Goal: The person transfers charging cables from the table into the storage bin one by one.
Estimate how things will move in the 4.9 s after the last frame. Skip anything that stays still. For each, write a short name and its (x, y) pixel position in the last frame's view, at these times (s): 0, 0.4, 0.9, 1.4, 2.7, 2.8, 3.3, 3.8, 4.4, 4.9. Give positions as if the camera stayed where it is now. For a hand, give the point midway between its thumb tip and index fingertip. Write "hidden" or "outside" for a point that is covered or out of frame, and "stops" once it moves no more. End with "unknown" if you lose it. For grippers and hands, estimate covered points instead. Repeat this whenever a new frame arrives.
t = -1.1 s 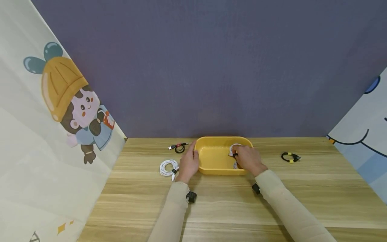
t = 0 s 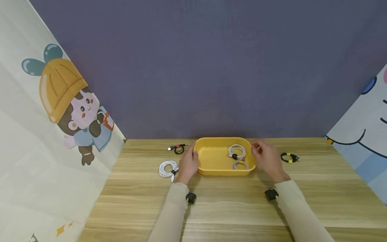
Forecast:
right hand: (255, 147) (269, 148) (278, 151) (285, 155) (287, 165) (287, 166) (287, 167) (288, 166) (288, 165) (286, 163)

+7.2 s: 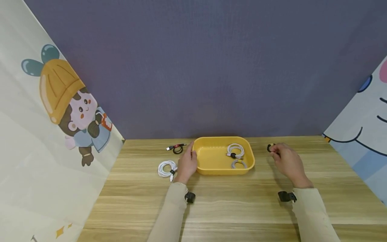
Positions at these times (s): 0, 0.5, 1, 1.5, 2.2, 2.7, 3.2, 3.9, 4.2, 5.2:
coiled black cable with yellow tie: (272, 148) (269, 148) (266, 147) (263, 148) (257, 149) (253, 150) (250, 150) (242, 150) (239, 151) (230, 153)
right hand: (275, 153) (272, 153) (268, 154) (265, 154) (260, 156) (256, 157) (252, 157) (245, 157) (241, 157) (233, 159)

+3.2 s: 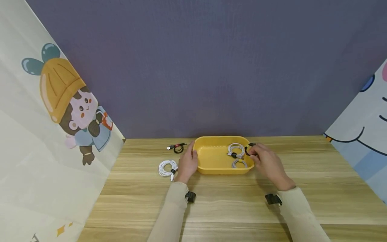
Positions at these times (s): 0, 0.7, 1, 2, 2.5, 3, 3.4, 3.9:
coiled black cable with yellow tie: (250, 149) (243, 150) (240, 150) (230, 153) (226, 155) (224, 157) (223, 161) (223, 162)
right hand: (253, 157) (246, 156) (242, 157) (233, 159) (229, 159) (226, 161) (225, 164) (224, 165)

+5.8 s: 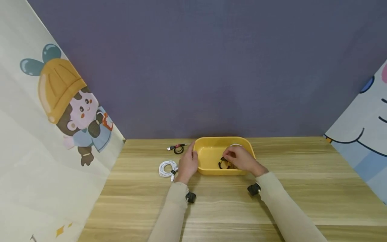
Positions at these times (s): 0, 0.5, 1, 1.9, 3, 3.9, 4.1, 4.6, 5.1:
left hand: (196, 146) (197, 145) (196, 145) (196, 145) (183, 142) (170, 160) (168, 160) (168, 163) (168, 165)
right hand: (226, 158) (249, 144) (257, 146) (253, 149) stops

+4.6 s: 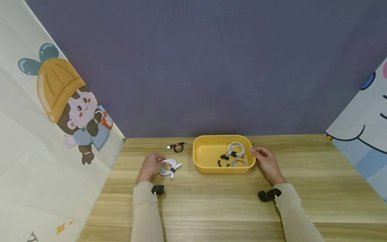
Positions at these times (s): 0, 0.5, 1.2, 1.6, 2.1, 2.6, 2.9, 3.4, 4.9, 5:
coiled white cable with black strap: (169, 167) (169, 167) (169, 168) (169, 167) (169, 165) (170, 163) (171, 163) (171, 161) (174, 151) (174, 151)
left hand: (166, 162) (166, 165) (167, 165) (166, 164) (166, 161) (167, 160) (167, 160) (168, 158) (170, 147) (170, 147)

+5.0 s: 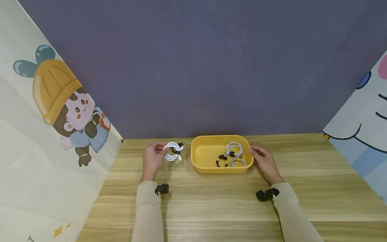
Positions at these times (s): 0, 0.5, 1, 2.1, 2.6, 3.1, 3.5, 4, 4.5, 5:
coiled white cable with black strap: (172, 152) (173, 151) (173, 149) (179, 146) (181, 146) (184, 146) (187, 146) (190, 147) (193, 149) (197, 149)
left hand: (168, 147) (169, 146) (169, 145) (174, 143) (177, 142) (180, 142) (182, 142) (185, 143) (190, 144) (193, 145)

